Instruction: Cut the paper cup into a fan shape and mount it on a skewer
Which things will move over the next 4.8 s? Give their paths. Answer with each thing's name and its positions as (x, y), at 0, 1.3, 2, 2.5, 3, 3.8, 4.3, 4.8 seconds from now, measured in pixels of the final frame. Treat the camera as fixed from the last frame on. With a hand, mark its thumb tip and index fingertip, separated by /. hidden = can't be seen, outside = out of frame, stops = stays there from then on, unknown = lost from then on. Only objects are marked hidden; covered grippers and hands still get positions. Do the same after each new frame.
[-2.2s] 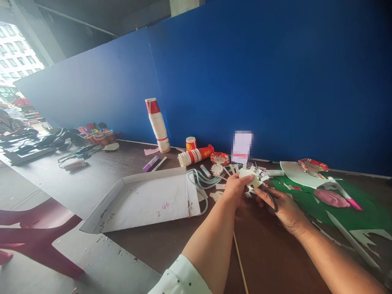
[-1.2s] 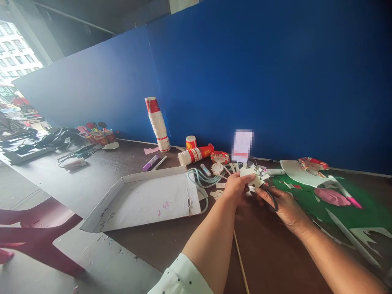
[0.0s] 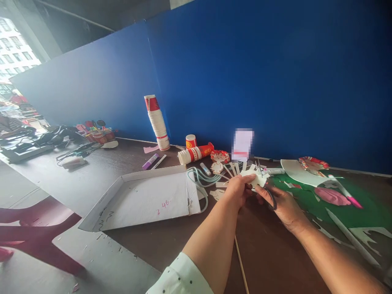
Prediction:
right hand: (256, 186)/(261, 201) (254, 188)/(263, 203) (257, 187)/(259, 196) (255, 189)/(254, 193) (255, 190)/(253, 192) (257, 189)/(259, 198) stops

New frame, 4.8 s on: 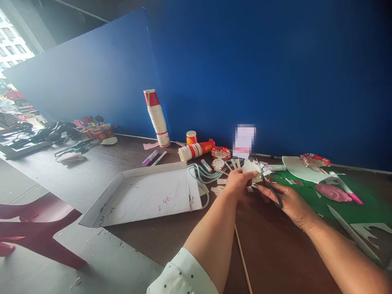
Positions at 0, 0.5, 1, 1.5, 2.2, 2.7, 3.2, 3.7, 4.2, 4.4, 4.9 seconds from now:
white paper cup cutout: (251, 169) (251, 169) (251, 170) (251, 170) (251, 170) (251, 170) (251, 171) (251, 174) (255, 175) (258, 176) (260, 175)
right hand: (258, 187)/(260, 195) (258, 187)/(258, 194) (259, 187)/(258, 192) (258, 187)/(258, 192) (258, 188)/(256, 189) (258, 187)/(255, 187) (257, 187)/(257, 193) (258, 188)/(253, 186) (259, 186)/(267, 198) (260, 185)/(269, 198) (259, 187)/(263, 195)

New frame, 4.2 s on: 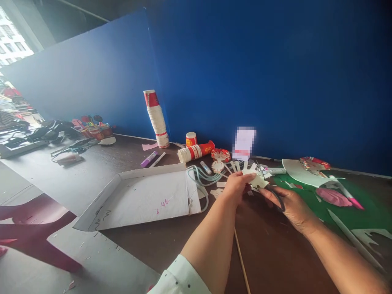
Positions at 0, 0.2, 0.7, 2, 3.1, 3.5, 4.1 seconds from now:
dark-handled scissors: (270, 189) (272, 189) (271, 189) (291, 184) (287, 183) (284, 184) (280, 185)
white paper cup cutout: (256, 179) (258, 180) (261, 179) (266, 176) (270, 176) (260, 172) (258, 171)
left hand: (258, 174)/(253, 175) (257, 175)/(254, 176) (256, 177)/(253, 179) (268, 177)/(256, 181) (274, 183)/(261, 185) (267, 178)/(255, 180) (259, 172)/(254, 177)
right hand: (260, 190)/(267, 203) (261, 189)/(270, 203) (260, 191)/(263, 199) (276, 179)/(274, 179) (272, 183)/(273, 183) unknown

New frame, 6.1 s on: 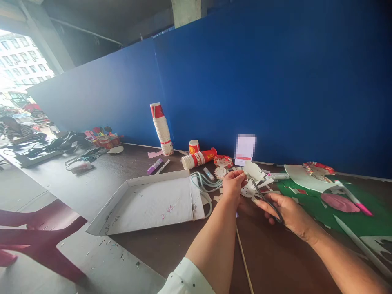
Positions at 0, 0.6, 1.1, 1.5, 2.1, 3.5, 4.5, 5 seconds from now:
white paper cup cutout: (254, 172) (254, 172) (258, 174) (265, 178) stops
left hand: (249, 171)/(244, 172) (249, 171)/(244, 171) (254, 174)/(249, 176) (261, 178)/(256, 180) (263, 177)/(258, 181) (260, 176)/(256, 182) stops
right hand: (255, 202)/(258, 205) (255, 202)/(257, 205) (255, 199)/(257, 202) (257, 195)/(260, 204) (259, 190)/(261, 204) (256, 193)/(262, 207) stops

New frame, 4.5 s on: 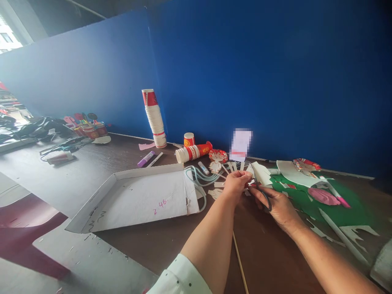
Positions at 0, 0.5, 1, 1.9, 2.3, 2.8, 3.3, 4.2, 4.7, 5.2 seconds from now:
right hand: (250, 189)/(250, 197) (250, 189)/(253, 200) (250, 190)/(250, 197) (250, 191)/(250, 198) (252, 190)/(253, 199) (252, 189)/(252, 199) (251, 190)/(252, 199) (251, 189)/(251, 197) (251, 189)/(256, 202) (253, 191)/(250, 193)

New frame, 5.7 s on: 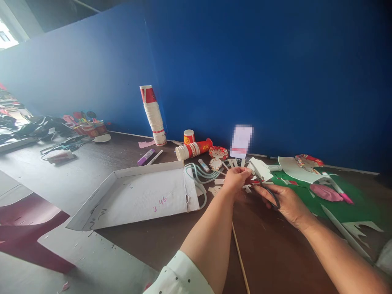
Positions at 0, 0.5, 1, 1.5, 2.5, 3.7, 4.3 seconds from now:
right hand: (255, 187)/(251, 189) (255, 187)/(252, 190) (255, 188)/(252, 192) (256, 188)/(253, 191) (258, 188)/(263, 201) stops

